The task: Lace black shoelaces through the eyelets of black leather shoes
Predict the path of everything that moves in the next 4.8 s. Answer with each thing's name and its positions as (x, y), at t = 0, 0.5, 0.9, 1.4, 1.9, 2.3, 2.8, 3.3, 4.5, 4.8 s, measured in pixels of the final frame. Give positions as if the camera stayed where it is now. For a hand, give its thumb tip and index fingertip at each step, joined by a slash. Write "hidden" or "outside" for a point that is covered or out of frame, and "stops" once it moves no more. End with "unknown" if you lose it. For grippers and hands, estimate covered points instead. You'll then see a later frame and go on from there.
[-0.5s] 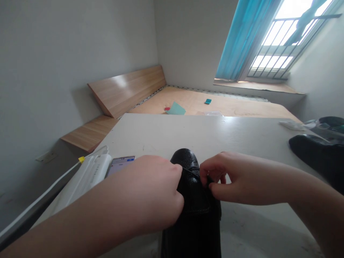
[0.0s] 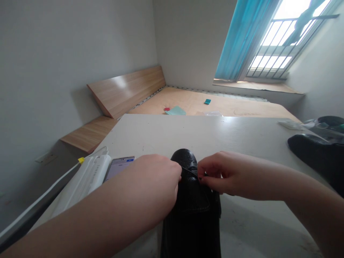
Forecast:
black shoelace: (191, 173) (218, 166) hidden hidden (227, 189) (198, 163) (198, 174) hidden (213, 143) (205, 162)
left hand: (177, 181)/(173, 196) (224, 139)/(218, 153) unknown
right hand: (206, 182)/(213, 190) (219, 153)/(225, 152) unknown

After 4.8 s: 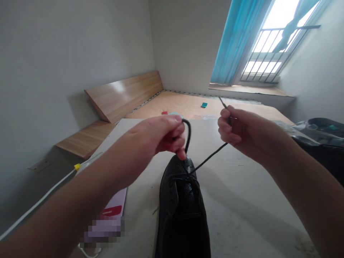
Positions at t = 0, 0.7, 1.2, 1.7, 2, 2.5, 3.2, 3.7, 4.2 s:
black shoelace: (196, 166) (183, 178) (185, 180) (185, 180) (183, 180) (189, 179) (183, 181) (185, 181) (210, 178)
left hand: (181, 116)/(177, 141) (161, 181)/(156, 195) (162, 191)/(153, 208) (166, 189)/(156, 207) (169, 190)/(162, 204) (168, 195)/(170, 201) (171, 194)/(163, 212) (174, 196)/(168, 209) (212, 156)/(206, 171)
right hand: (223, 107)/(224, 119) (207, 185)/(220, 194) (207, 187)/(215, 199) (211, 203)/(217, 209) (205, 205)/(208, 200) (198, 203)/(193, 187) (204, 207)/(201, 206) (203, 196)/(207, 207) (208, 164)/(212, 169)

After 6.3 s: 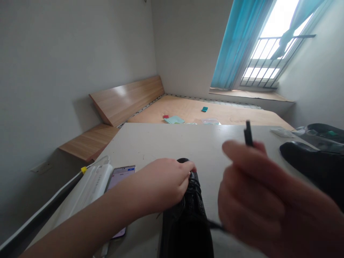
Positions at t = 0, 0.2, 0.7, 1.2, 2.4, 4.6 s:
black shoelace: (214, 225) (206, 172) (201, 151) (201, 143) (209, 170) (201, 195)
left hand: (187, 178)/(194, 181) (194, 171)/(193, 186) (206, 169)/(198, 177) (196, 156)/(192, 175) (208, 170)/(210, 193) (181, 191)/(171, 202)
right hand: (242, 133)/(259, 208) (221, 99)/(233, 110) (205, 99)/(208, 109) (208, 109)/(207, 118) (190, 191)/(199, 194) (210, 201)/(206, 210)

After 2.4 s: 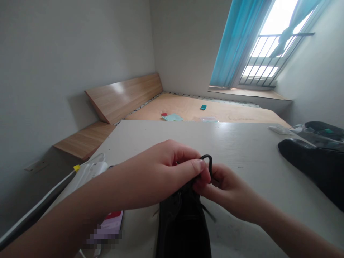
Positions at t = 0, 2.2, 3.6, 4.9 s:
black shoelace: (207, 166) (199, 192) (187, 180) (189, 180)
left hand: (206, 166)/(207, 190) (177, 188)/(167, 200) (189, 186)/(190, 186) (190, 183)/(195, 180)
right hand: (186, 188)/(197, 191) (207, 199)/(203, 208) (190, 186)/(190, 195) (191, 181)/(199, 193)

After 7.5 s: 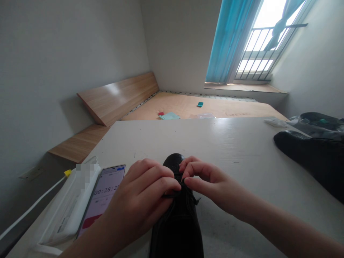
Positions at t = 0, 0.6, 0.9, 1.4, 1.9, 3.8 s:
black leather shoe: (177, 211) (177, 211) (177, 211) (177, 211) (177, 211) (232, 184)
black shoelace: (180, 186) (180, 191) (180, 191) (180, 193) (178, 191) (265, 138)
left hand: (171, 186)/(178, 189) (164, 192)/(170, 199) (165, 195)/(172, 200) (165, 206)/(170, 206) (168, 196)/(165, 207) (175, 195)/(182, 189)
right hand: (182, 180)/(188, 187) (190, 173)/(190, 179) (185, 178)/(185, 183) (179, 179)/(193, 191) (178, 183)/(197, 191) (243, 208)/(248, 196)

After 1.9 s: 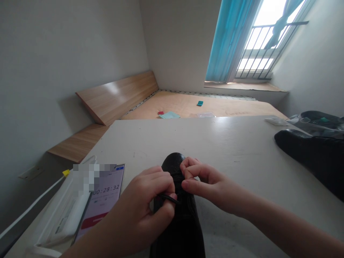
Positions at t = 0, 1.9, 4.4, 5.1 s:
black leather shoe: (178, 211) (233, 184) (285, 161) (285, 161)
black leather shoe: (315, 158) (315, 158) hidden (147, 202)
black shoelace: (178, 192) (269, 135) stops
left hand: (167, 196)/(164, 208) (175, 196)/(182, 189) (169, 194)/(183, 184) (163, 180)/(170, 158)
right hand: (178, 183)/(198, 192) (244, 208)/(249, 196) unknown

